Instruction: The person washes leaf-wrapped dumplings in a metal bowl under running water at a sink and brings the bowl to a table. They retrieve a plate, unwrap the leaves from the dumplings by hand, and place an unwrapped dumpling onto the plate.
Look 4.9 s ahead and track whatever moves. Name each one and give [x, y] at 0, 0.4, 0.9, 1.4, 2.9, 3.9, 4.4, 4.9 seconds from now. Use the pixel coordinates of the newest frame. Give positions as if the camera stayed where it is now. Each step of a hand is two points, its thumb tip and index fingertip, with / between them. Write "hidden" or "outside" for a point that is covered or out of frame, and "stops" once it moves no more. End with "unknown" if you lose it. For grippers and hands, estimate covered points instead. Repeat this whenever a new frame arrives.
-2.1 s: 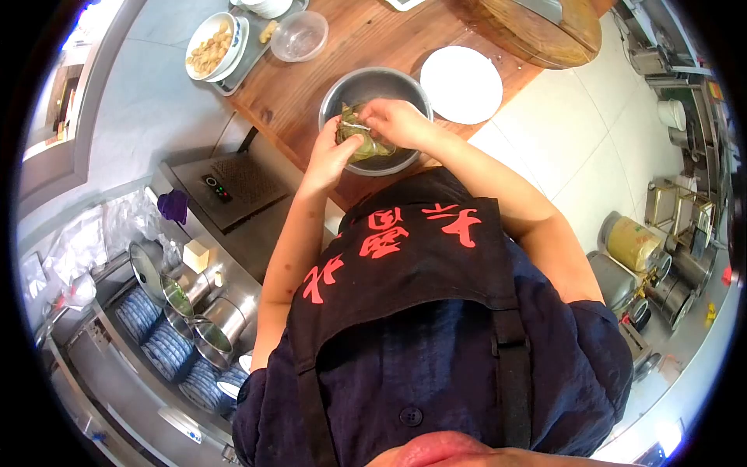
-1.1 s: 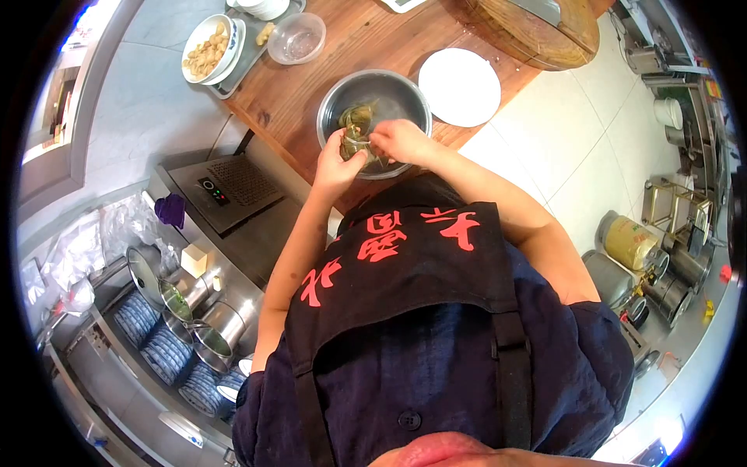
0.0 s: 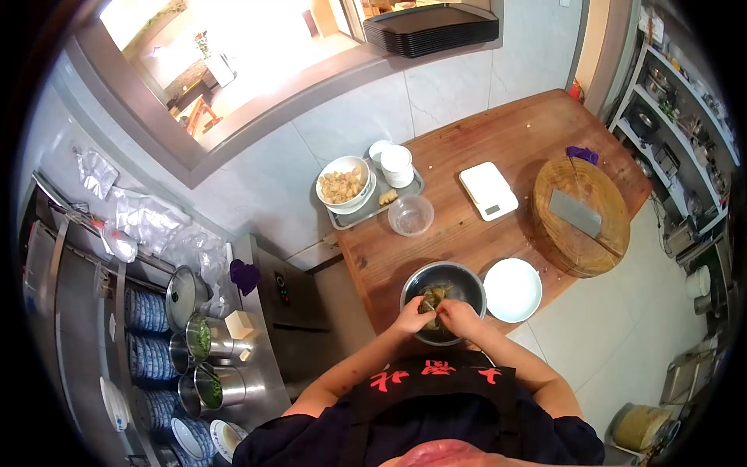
pale triangular rice dumpling: [427, 307] [429, 308] [431, 310] [421, 304] [441, 307] [450, 298] stops
green bamboo leaf wrapper: [427, 307] [429, 308] [431, 310] [420, 304] [441, 307] [450, 297] [445, 301] [443, 298]
thin pale tying string: [430, 307] [431, 308] [441, 302] [466, 303] hidden hidden hidden hidden
left hand: [435, 313]/[429, 298] [436, 312]/[429, 296] [435, 318]/[434, 299] [411, 293]/[417, 291] [438, 299]/[447, 303] [434, 293]/[440, 292] [427, 291]/[429, 289] [425, 291]/[426, 293]
right hand: [441, 314]/[441, 311] [438, 305]/[438, 312] [448, 284]/[449, 286] [475, 282]/[471, 285] [437, 318]/[449, 296] [455, 298]/[446, 300] [457, 299]/[446, 300] [444, 311]/[453, 297]

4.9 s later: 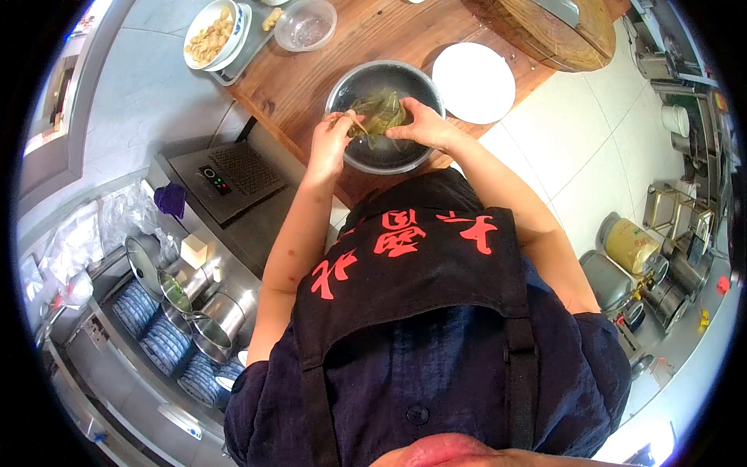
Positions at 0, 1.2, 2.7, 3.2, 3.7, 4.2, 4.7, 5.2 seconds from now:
pale triangular rice dumpling: [384, 114] [366, 130] [370, 131] [369, 137] [374, 132] [372, 132] [381, 117] [380, 115]
green bamboo leaf wrapper: [379, 114] [368, 122] [365, 101] [362, 102] [370, 99] [362, 100] [347, 105] [353, 106]
left hand: [351, 113]/[354, 115] [349, 116]/[374, 119] [361, 135]/[370, 117] [358, 150]/[373, 124] [367, 148]/[380, 125] [364, 117]/[375, 113] [331, 108]/[352, 94] [327, 111]/[346, 93]
right hand: [387, 133]/[394, 108] [388, 105]/[384, 101] [397, 147]/[391, 116] [393, 155]/[390, 130] [378, 140]/[382, 119] [400, 140]/[388, 130] [413, 103]/[416, 95] [421, 92]/[418, 85]

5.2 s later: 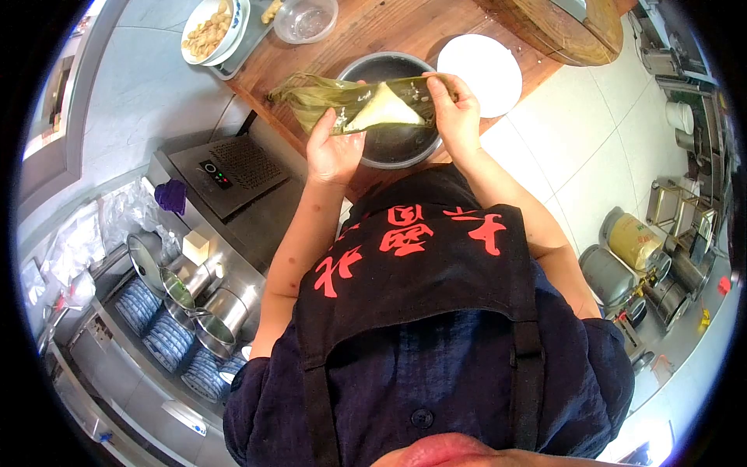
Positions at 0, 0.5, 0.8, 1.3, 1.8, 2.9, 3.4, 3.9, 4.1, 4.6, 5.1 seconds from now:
pale triangular rice dumpling: [384, 109] [384, 102] [384, 102] [372, 104] [386, 109] [412, 108] [421, 105] [409, 109] [408, 116] [535, 111] [721, 174]
green bamboo leaf wrapper: [356, 99] [358, 96] [358, 95] [346, 101] [336, 114] [332, 95] [318, 104] [328, 119] [333, 119] [351, 114] [351, 114]
left hand: [329, 105]/[349, 87] [322, 106]/[348, 90] [320, 108]/[346, 91] [316, 108]/[339, 94] [343, 123]/[352, 108] [298, 100]/[322, 81] [281, 110]/[303, 91] [356, 140]/[355, 130] [360, 144]/[363, 136] [424, 167]/[423, 169] [638, 115]/[634, 115]
right hand: [426, 85]/[424, 78] [451, 75]/[438, 72] [455, 76]/[443, 72] [425, 97]/[432, 76] [375, 110]/[385, 96] [426, 105]/[404, 89] [433, 90]/[416, 79] [424, 98]/[410, 85] [423, 104]/[408, 87] [555, 111]/[538, 90] [726, 188]/[719, 160]

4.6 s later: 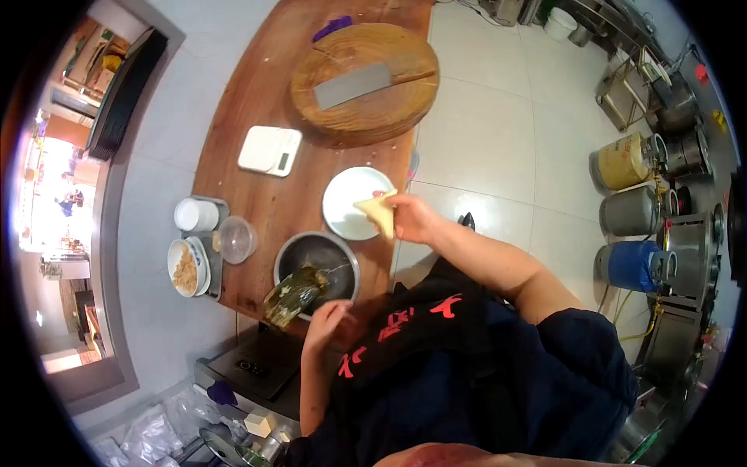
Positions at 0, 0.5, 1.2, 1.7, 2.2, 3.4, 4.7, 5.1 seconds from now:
pale triangular rice dumpling: [379, 211] [554, 45] outside outside outside outside [465, 9] [400, 116]
left hand: [343, 305]/[351, 304] [470, 105]/[472, 108] outside/[469, 3] outside outside outside [475, 10]/[459, 11] [438, 181]/[420, 182]
right hand: [389, 197]/[373, 193] [579, 34]/[554, 24] outside outside outside outside [473, 4]/outside [407, 99]/[386, 111]

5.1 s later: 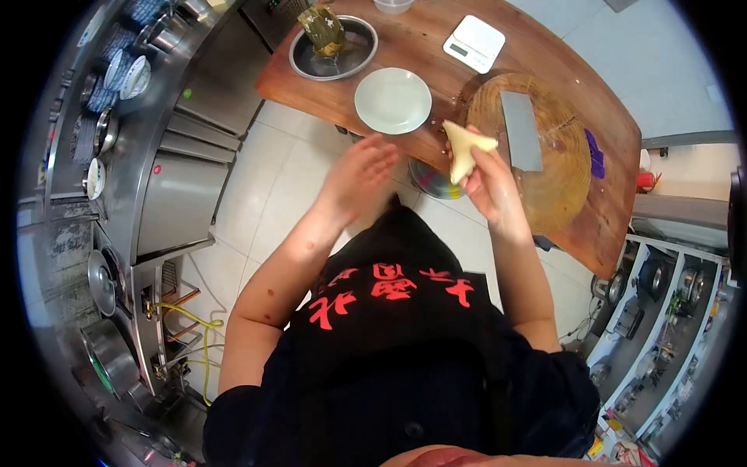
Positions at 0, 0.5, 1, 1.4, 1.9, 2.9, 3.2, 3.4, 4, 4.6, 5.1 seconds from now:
pale triangular rice dumpling: [465, 147] [373, 41] [349, 38] [330, 49] [330, 56] stops
green bamboo leaf wrapper: [323, 30] [323, 30] [323, 30] [320, 26] [299, 21] [316, 49] [304, 38] stops
leaf-wrapped dumpling: hidden hidden hidden hidden hidden [346, 32] [330, 20] [319, 27] stops
thin pale tying string: hidden hidden hidden hidden hidden [334, 19] [319, 6] [317, 9] [312, 19] [322, 18] [303, 19]
left hand: [372, 148]/[381, 138] [290, 56]/[295, 60] [288, 25]/[289, 28] [312, 5]/[323, 13] [284, 14]/[290, 15] [319, 39]/[328, 37] [317, 4]/[328, 7] [323, 1]/[330, 16] [320, 15]/[325, 18] stops
right hand: [478, 148]/[471, 128] [371, 41]/[375, 32] [343, 43]/[354, 30] [325, 60]/[333, 47] [331, 42]/[343, 37] [356, 30]/[362, 41] [349, 16]/[347, 23] [334, 9]/[331, 20] [323, 29]/[328, 33] [329, 29]/[325, 32] [325, 26]/[344, 23]

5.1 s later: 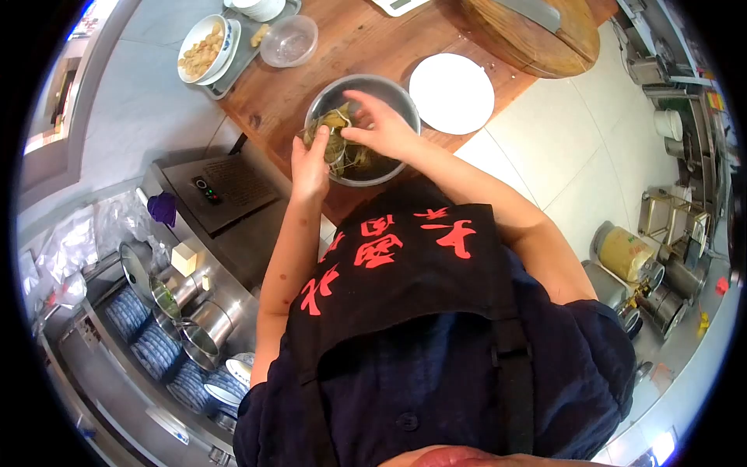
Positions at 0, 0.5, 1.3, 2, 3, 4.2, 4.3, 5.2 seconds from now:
leaf-wrapped dumpling: [330, 139] [330, 137] [344, 128] [340, 130] [355, 119] [341, 121] [339, 120] [319, 124]
thin pale tying string: [337, 153] [351, 131] [347, 168] stops
left hand: [322, 127]/[317, 124] [309, 127]/[322, 121] [341, 130]/[326, 111] [314, 125]/[321, 123] [286, 125]/[284, 117] [297, 125]/[331, 125] [279, 129]/[327, 125] [306, 127]/[304, 119]
right hand: [350, 128]/[351, 103] [375, 98]/[376, 99] [352, 113]/[346, 110] [363, 114]/[359, 113] [352, 80]/[344, 94] [363, 105]/[349, 102] [367, 103]/[354, 100] [353, 102]/[341, 93]

